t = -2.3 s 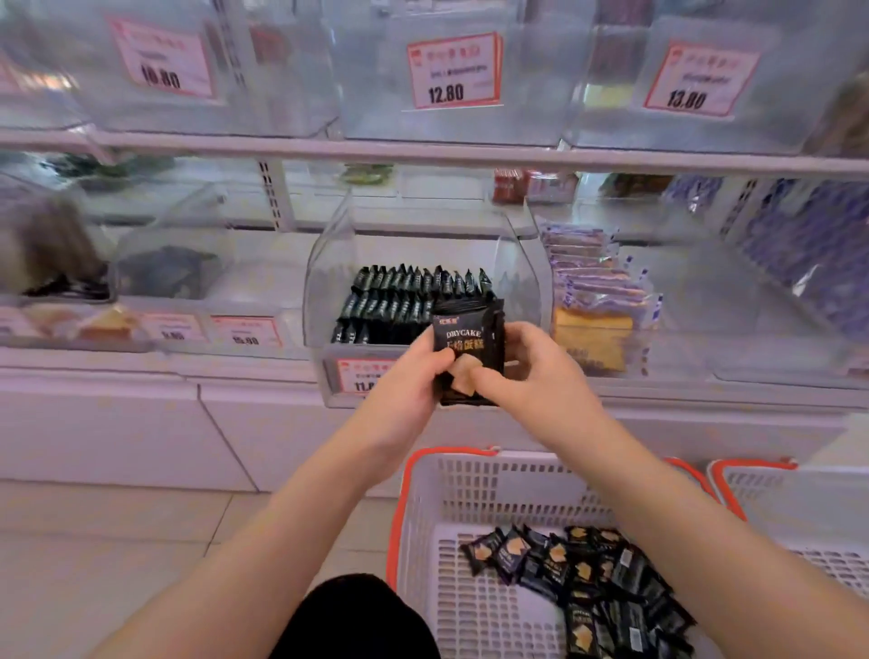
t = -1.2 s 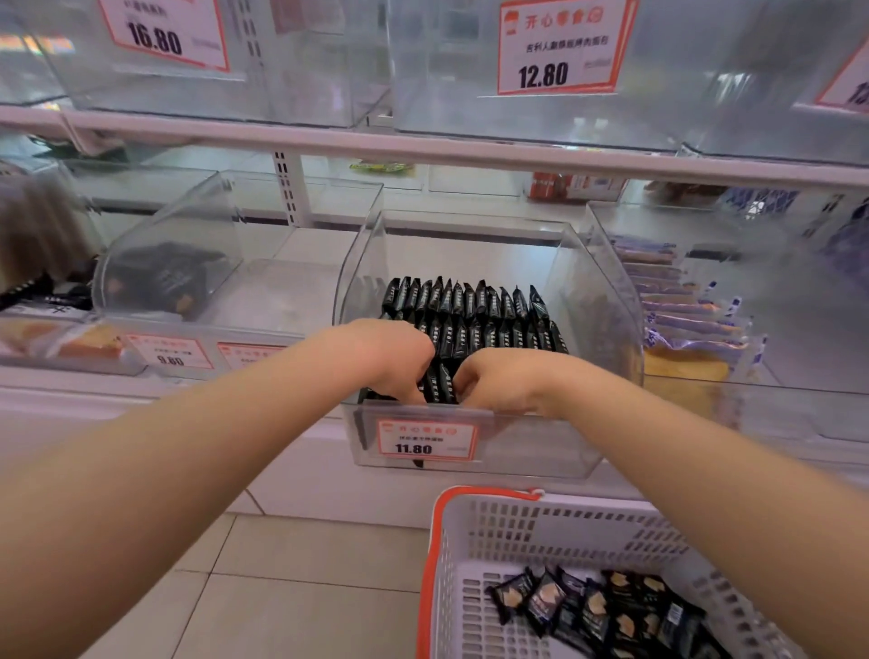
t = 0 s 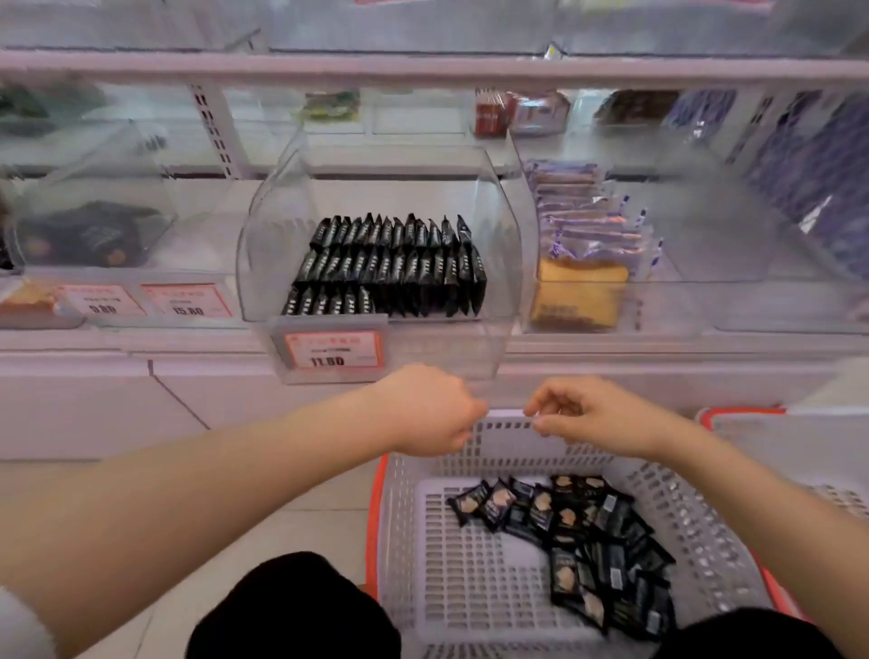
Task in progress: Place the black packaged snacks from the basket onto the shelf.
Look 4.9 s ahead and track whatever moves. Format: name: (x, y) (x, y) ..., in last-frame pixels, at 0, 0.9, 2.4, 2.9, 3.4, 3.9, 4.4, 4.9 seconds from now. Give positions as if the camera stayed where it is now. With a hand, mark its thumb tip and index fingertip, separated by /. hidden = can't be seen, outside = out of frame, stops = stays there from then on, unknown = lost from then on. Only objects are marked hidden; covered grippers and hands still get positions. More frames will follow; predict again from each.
stack of black snack packets: hidden (501, 500) (531, 515) (535, 533) (480, 527) (491, 518) (574, 485) (583, 441)
left hand: (474, 421)/(472, 404) (491, 525)/(489, 513) (529, 505)/(533, 494) (547, 539)/(545, 519) (485, 520)/(475, 508) (484, 507)/(496, 500) (558, 473)/(581, 476) (546, 420)/(573, 419)
right hand: (529, 426)/(524, 419) (618, 532)/(600, 503) (578, 514)/(569, 524) (539, 531)/(535, 526) (543, 503)/(522, 490) (545, 516)/(545, 499) (590, 505)/(575, 487) (603, 446)/(602, 426)

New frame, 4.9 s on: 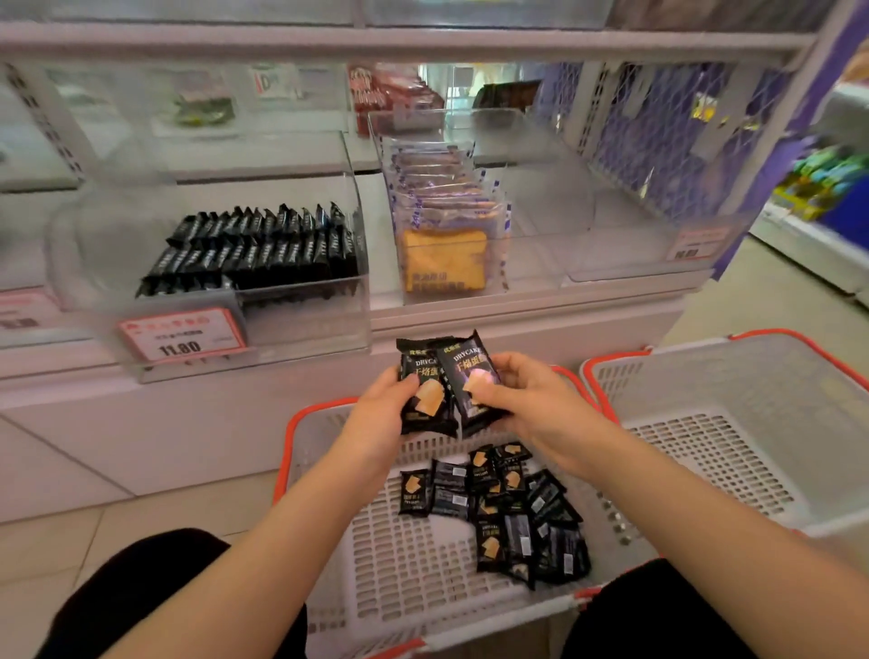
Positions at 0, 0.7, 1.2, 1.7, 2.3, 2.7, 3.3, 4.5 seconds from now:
stack of black snack packets: (445, 385) (290, 262) (288, 293) (252, 290) (252, 288) (211, 275) hidden hidden
stack of black snack packets: hidden hidden hidden hidden hidden hidden (493, 526) (473, 521)
left hand: (417, 375)/(440, 369) (281, 256)/(301, 236) (213, 280)/(236, 277) (242, 303)/(240, 286) (244, 285)/(246, 275) (308, 317)/(316, 317) (463, 497)/(466, 499) (479, 519)/(474, 512)
right hand: (464, 385)/(465, 370) (281, 281)/(275, 258) (280, 312)/(298, 300) (260, 317)/(277, 309) (256, 302)/(275, 293) (335, 322)/(337, 323) (547, 502)/(551, 504) (552, 439)/(507, 459)

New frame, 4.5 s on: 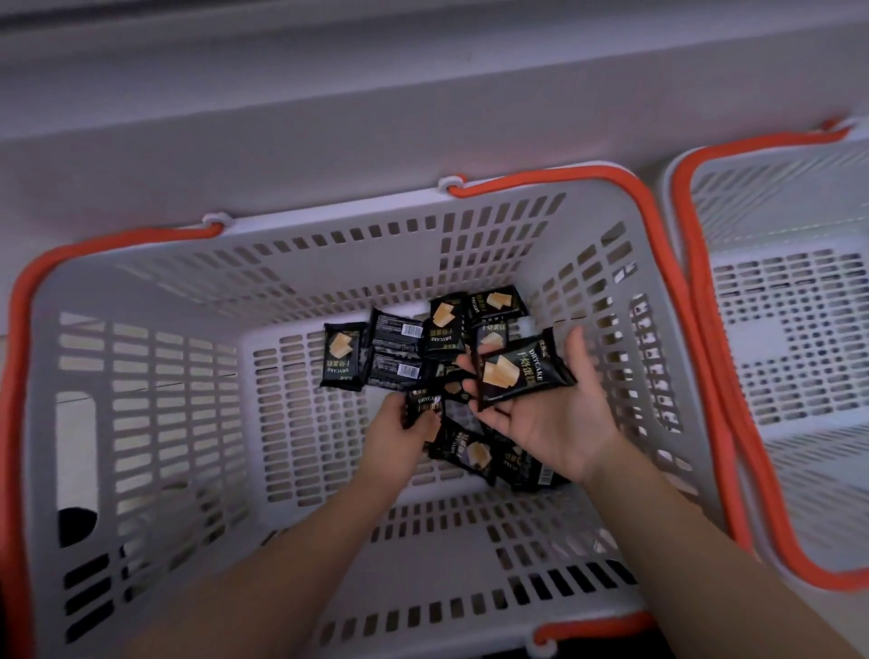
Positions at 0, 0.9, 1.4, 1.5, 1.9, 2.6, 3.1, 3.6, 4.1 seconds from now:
stack of black snack packets: (421, 406) (423, 411) (345, 442) (345, 442) (330, 422) hidden hidden hidden hidden
left hand: (428, 407)/(424, 394) (428, 423)/(423, 392) (341, 439)/(340, 415) (341, 438)/(342, 416) (319, 407)/(334, 392) unknown
right hand: (563, 323)/(476, 345) (442, 400)/(440, 382) (469, 447)/(456, 430) (473, 460)/(456, 439) (417, 440)/(424, 438) unknown

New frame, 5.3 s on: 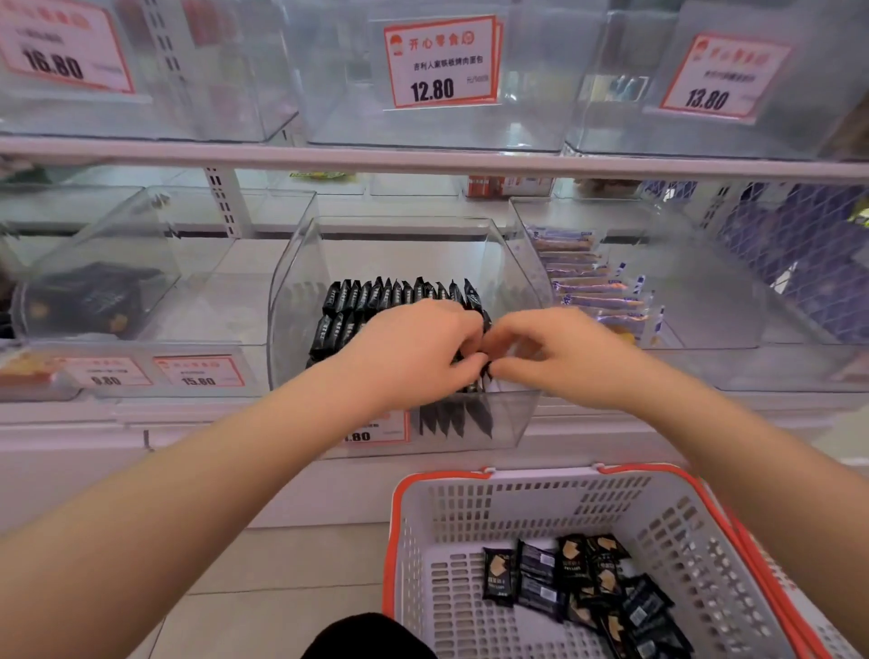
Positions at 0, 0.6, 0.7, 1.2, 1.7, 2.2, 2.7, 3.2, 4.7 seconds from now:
black snack packet: (540, 597) (540, 597) (540, 597) (540, 597) (545, 598) (576, 565) (600, 512) (530, 511) (487, 333)
black snack packet: hidden hidden hidden hidden hidden (646, 575) (710, 547) (587, 523) (498, 331)
left hand: (490, 351)/(472, 350) (561, 565)/(549, 561) (561, 583)/(545, 583) (537, 599)/(530, 584) (537, 613)/(539, 575) (564, 545)/(582, 550) (586, 476)/(627, 502) (524, 483)/(548, 488) (478, 396)/(484, 388)
right hand: (484, 365)/(477, 359) (668, 582)/(670, 589) (669, 611)/(670, 615) (641, 614)/(620, 585) (637, 586)/(625, 577) (652, 579)/(631, 558) (714, 528)/(650, 527) (588, 504)/(565, 510) (493, 327)/(507, 302)

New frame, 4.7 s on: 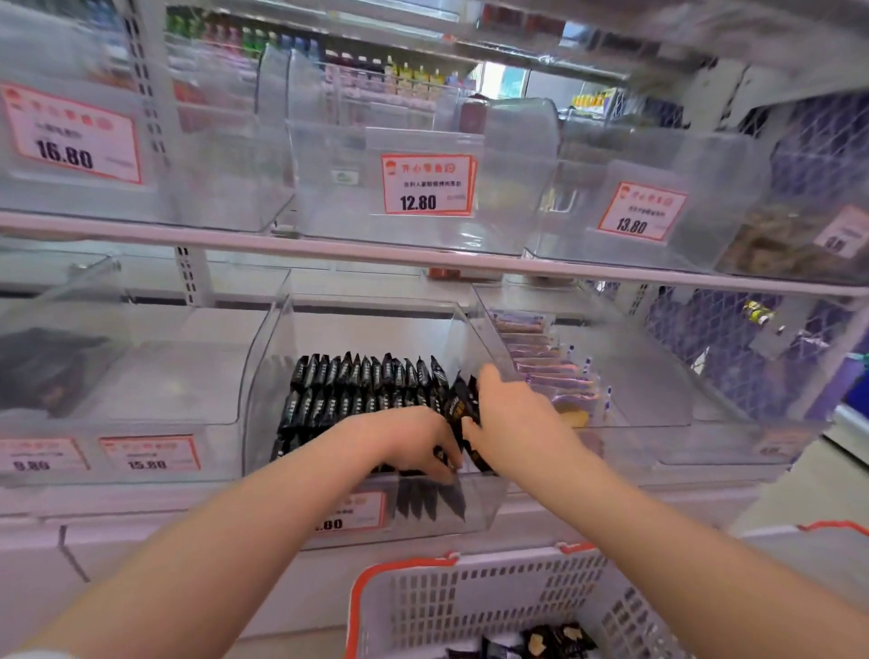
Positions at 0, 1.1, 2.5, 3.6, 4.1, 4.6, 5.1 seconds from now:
black snack packet: (463, 414) (433, 458) (452, 465) hidden hidden hidden hidden
black snack packet: (472, 412) (449, 460) (468, 467) hidden hidden hidden hidden
left hand: (452, 477)/(457, 468) (431, 496)/(413, 444) (547, 635)/(535, 622) outside outside outside outside
right hand: (469, 408)/(481, 384) (459, 514)/(436, 447) (612, 613)/(611, 622) outside outside outside outside

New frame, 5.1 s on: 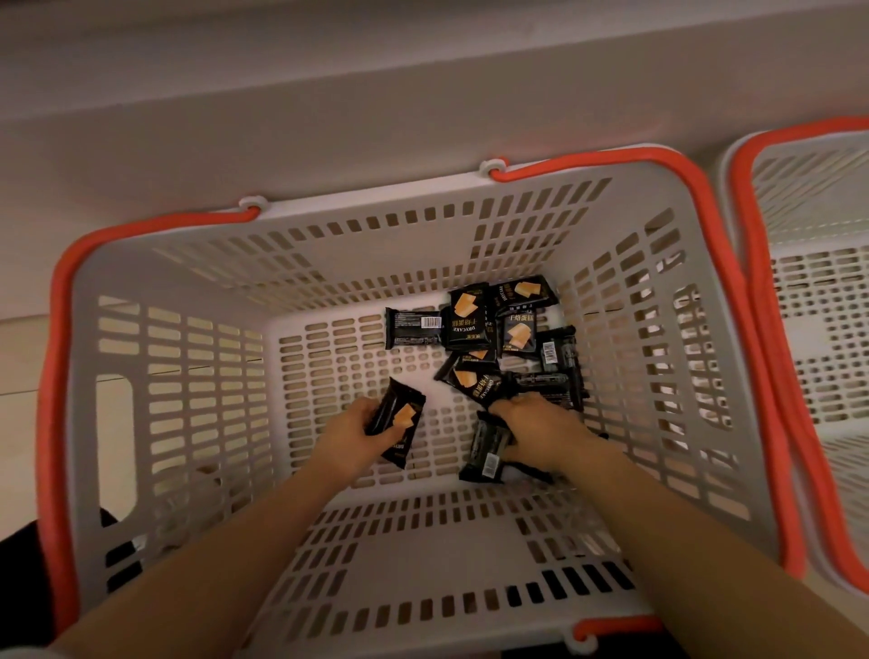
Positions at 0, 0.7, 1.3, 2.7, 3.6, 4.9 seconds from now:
stack of black snack packets: (396, 420) (426, 365) hidden hidden hidden hidden
left hand: (404, 419)/(386, 414) (390, 347)/(425, 329) unknown
right hand: (507, 442)/(493, 405) (441, 420)/(439, 362) unknown

